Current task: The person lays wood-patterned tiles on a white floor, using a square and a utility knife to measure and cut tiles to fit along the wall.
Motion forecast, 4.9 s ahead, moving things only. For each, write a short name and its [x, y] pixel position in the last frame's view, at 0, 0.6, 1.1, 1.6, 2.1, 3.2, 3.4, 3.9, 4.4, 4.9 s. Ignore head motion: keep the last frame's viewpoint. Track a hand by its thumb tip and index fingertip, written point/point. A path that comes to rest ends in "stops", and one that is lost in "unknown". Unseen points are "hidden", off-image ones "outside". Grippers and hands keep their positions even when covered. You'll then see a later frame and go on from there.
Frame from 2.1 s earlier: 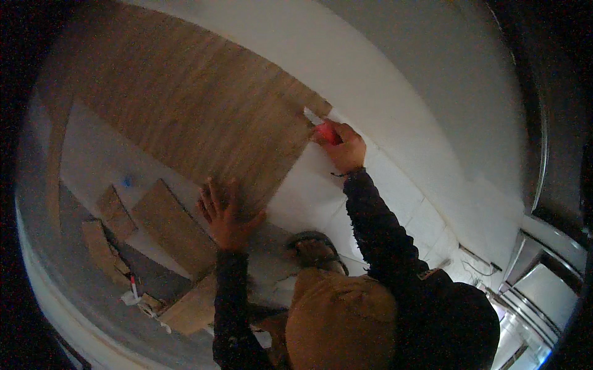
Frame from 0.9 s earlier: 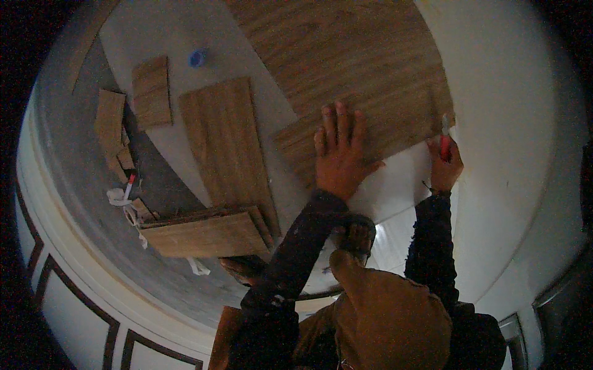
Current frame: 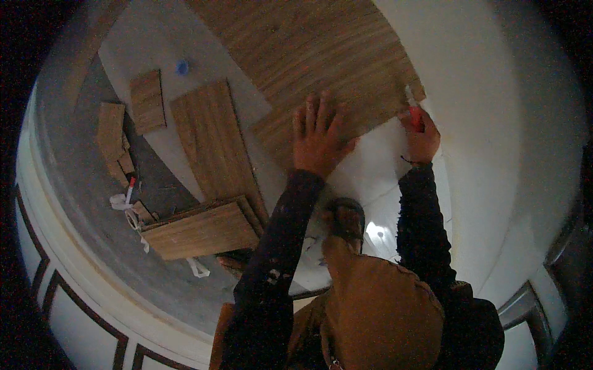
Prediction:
red utility knife: [415, 113] [412, 111] [417, 106] [414, 99] [413, 103] [405, 115] [426, 140] [433, 275] [378, 287] [382, 302]
long wood-patterned tile: [215, 148] [215, 148] [215, 148] [215, 148] [215, 148] [215, 148] [215, 148] [215, 148] [215, 148] [195, 156]
stack of wood-patterned tiles: [201, 230] [201, 230] [201, 230] [195, 250] [184, 259] [172, 260] [147, 272] stops
left hand: [354, 141]/[343, 104] [271, 170]/[251, 146] [215, 160]/[186, 156] [214, 208]/[200, 195] [224, 216]/[207, 202] [141, 216]/[135, 214] [139, 197]/[137, 190] [167, 123]/[157, 109] [166, 121]/[153, 109] [174, 127]/[158, 114]
right hand: [405, 117]/[418, 109] [401, 115]/[414, 106] [402, 108]/[411, 97] [407, 102]/[413, 92] [404, 106]/[412, 94] [404, 120]/[413, 105] [423, 142]/[424, 130] [427, 273]/[430, 272] [365, 286]/[377, 285] [376, 291]/[386, 293]

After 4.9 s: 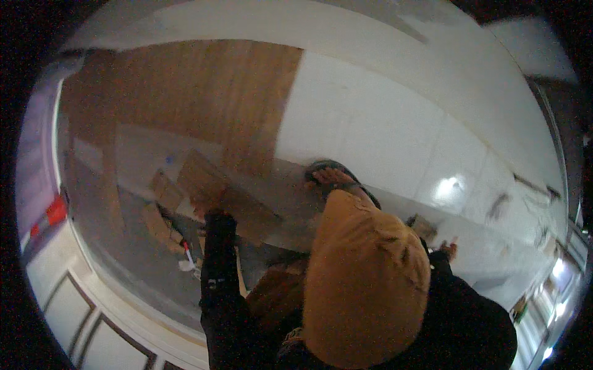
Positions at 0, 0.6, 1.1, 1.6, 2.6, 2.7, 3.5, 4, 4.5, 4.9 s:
red utility knife: [452, 245] [356, 130] [362, 123] [378, 111] [377, 103] [378, 104] [377, 107] [374, 109] [374, 109] [380, 106]
long wood-patterned tile: [227, 197] [190, 216] [292, 155] [307, 136] [313, 129] [314, 129] [314, 129] [310, 135] [313, 134] [319, 130]
left hand: [207, 192]/[191, 190] [181, 218]/[179, 214] [272, 134]/[265, 130] [277, 198]/[265, 197] [318, 196]/[304, 192] [318, 197]/[305, 193] [314, 196]/[306, 191] [305, 202]/[284, 197] [315, 203]/[292, 198] [317, 197]/[296, 191]
right hand: [441, 238]/[452, 235] [337, 140]/[337, 125] [342, 126]/[340, 124] [359, 111]/[362, 108] [362, 107]/[364, 105] [362, 107]/[365, 106] [360, 111]/[361, 104] [354, 108]/[356, 100] [358, 111]/[358, 104] [365, 110]/[365, 103]

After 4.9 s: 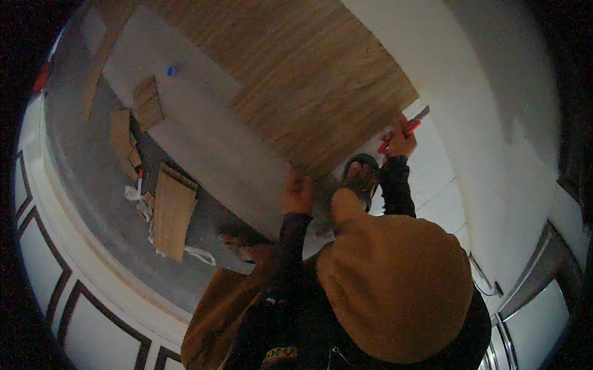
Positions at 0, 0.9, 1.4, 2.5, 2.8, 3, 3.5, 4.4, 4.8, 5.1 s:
red utility knife: [410, 128] [411, 126] [412, 125] [284, 162] [336, 142] [380, 142] [393, 136] [402, 139] stops
long wood-patterned tile: [343, 117] [339, 110] [337, 112] [220, 182] [279, 160] [316, 140] [324, 127] [333, 135] stops
left hand: [307, 180]/[289, 164] [306, 176]/[289, 165] [306, 176]/[290, 166] [180, 145]/[174, 138] [257, 101]/[246, 100] [232, 122]/[227, 115] [276, 174]/[268, 168] [288, 195]/[280, 183] [296, 192]/[281, 178] [293, 192]/[280, 178]
right hand: [395, 122]/[398, 117] [397, 118]/[399, 112] [394, 117]/[399, 112] [267, 194]/[260, 163] [301, 150]/[307, 148] [361, 137]/[361, 136] [380, 125]/[378, 125] [388, 133]/[390, 128] stops

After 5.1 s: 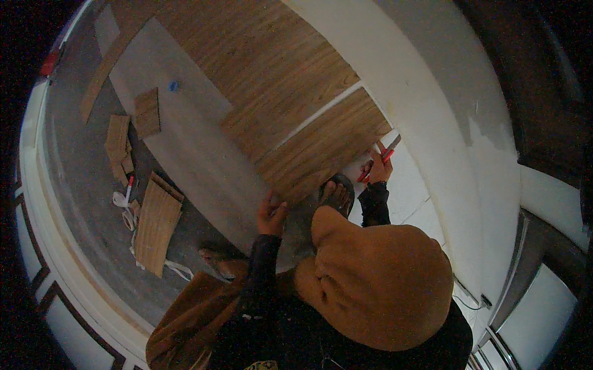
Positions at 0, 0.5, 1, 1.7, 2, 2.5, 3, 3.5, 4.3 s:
long wood-patterned tile: [326, 146] [323, 141] [321, 138] [324, 138] [325, 138] [323, 139] [316, 138] [313, 140] [319, 144]
left hand: [283, 204]/[271, 191] [286, 203]/[278, 191] [284, 199]/[278, 192] [285, 200]/[279, 193] [286, 200]/[280, 193] [284, 200]/[278, 193] [279, 197]/[275, 193] [274, 196]/[269, 195] [277, 200]/[271, 191]
right hand: [373, 151]/[377, 142] [374, 148]/[376, 142] [371, 149]/[374, 141] [367, 157]/[381, 147] [367, 157]/[381, 150] [366, 157]/[381, 148] [366, 149]/[379, 143] [362, 142]/[371, 139] [366, 148]/[371, 143]

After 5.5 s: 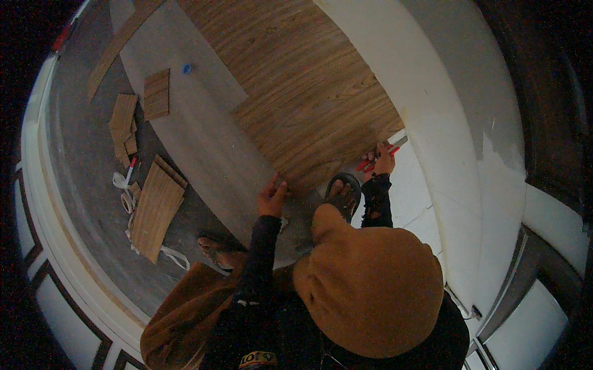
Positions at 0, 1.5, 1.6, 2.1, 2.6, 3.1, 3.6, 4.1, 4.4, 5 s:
red utility knife: [389, 152] [391, 144] [389, 144] [392, 143] [224, 93] [277, 122] [356, 132] [381, 148] [386, 151] [389, 152]
long wood-patterned tile: [332, 135] [331, 127] [329, 127] [339, 123] [245, 141] [310, 145] [324, 135] [322, 130] [322, 129] [327, 129]
left hand: [284, 183]/[277, 174] [280, 171]/[277, 162] [278, 172]/[274, 163] [260, 165]/[246, 161] [186, 172]/[188, 162] [272, 175]/[261, 160] [277, 173]/[264, 159] [272, 175]/[264, 164] [275, 171]/[266, 161] [284, 170]/[275, 162]
right hand: [379, 146]/[381, 141] [383, 135]/[386, 133] [380, 135]/[384, 133] [385, 131]/[387, 129] [238, 108]/[225, 93] [287, 132]/[277, 124] [351, 123]/[356, 115] [368, 144]/[374, 136] [371, 141]/[377, 134] [377, 141]/[383, 132]

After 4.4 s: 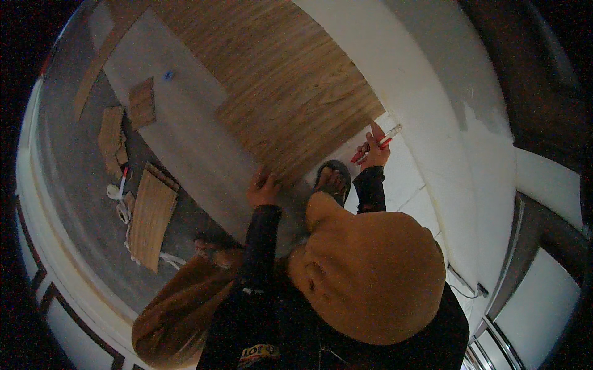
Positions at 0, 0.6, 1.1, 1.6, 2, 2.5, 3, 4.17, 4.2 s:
long wood-patterned tile: [315, 128] [320, 127] [327, 125] [321, 124] [316, 125] [314, 129] [324, 124] [329, 127] [329, 127]
left hand: [272, 176]/[262, 166] [281, 173]/[272, 166] [295, 170]/[281, 161] [287, 166]/[272, 151] [278, 162]/[261, 143] [277, 168]/[256, 153] [290, 152]/[269, 135] [321, 150]/[309, 133] [332, 152]/[322, 132]
right hand: [366, 134]/[371, 126] [372, 133]/[377, 123] [381, 135]/[386, 125] [384, 133]/[385, 126] [378, 134]/[380, 126] [371, 137]/[373, 127] [376, 136]/[380, 128] [370, 136]/[373, 133] [368, 135]/[371, 133]

